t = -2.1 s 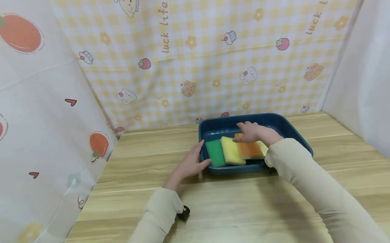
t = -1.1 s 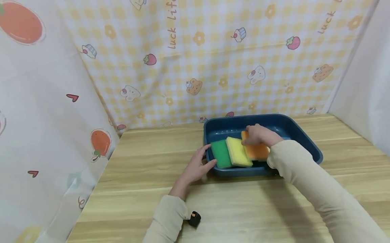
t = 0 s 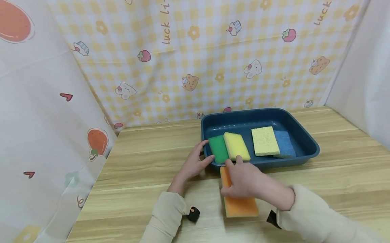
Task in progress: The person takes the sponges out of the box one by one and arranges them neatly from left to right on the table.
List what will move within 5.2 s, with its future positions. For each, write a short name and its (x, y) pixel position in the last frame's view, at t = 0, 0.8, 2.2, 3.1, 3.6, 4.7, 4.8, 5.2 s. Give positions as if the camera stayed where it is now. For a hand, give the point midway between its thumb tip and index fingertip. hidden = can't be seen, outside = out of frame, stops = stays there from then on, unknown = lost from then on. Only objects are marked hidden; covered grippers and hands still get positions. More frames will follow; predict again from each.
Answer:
orange sponge: (238, 194) (231, 210) stops
right hand: (223, 177) (215, 195) (214, 196) (226, 172) (225, 144) (226, 134) (226, 134) (226, 138)

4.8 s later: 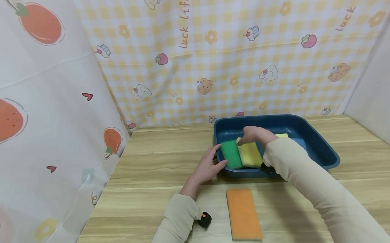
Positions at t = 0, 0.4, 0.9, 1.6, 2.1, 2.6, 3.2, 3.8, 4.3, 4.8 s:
bright yellow sponge: (249, 153) (249, 154) (249, 153) (252, 147) (260, 154) (267, 167) (274, 186) (281, 196) (282, 206) (279, 215)
right hand: (239, 139) (239, 143) (238, 142) (240, 136) (246, 142) (250, 153) (256, 170) (262, 179) (262, 188) (259, 199)

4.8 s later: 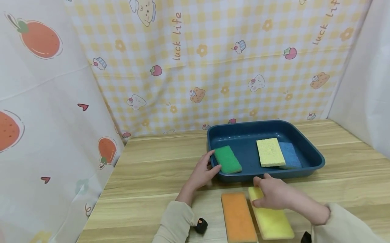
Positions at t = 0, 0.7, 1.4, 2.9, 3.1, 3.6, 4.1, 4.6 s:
pale yellow textured sponge: (271, 152) (271, 152) (271, 152) (271, 152) (271, 152) (271, 152) (265, 153) (262, 154)
right hand: (252, 199) (251, 201) (249, 200) (254, 187) (254, 165) (255, 136) unknown

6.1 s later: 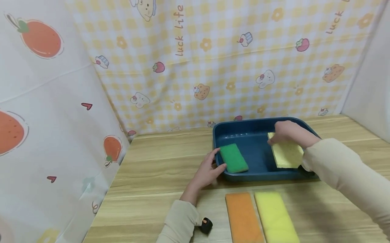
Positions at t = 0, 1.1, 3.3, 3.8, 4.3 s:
pale yellow textured sponge: (286, 151) (315, 198) (316, 225) stops
right hand: (271, 140) (289, 176) (289, 199) unknown

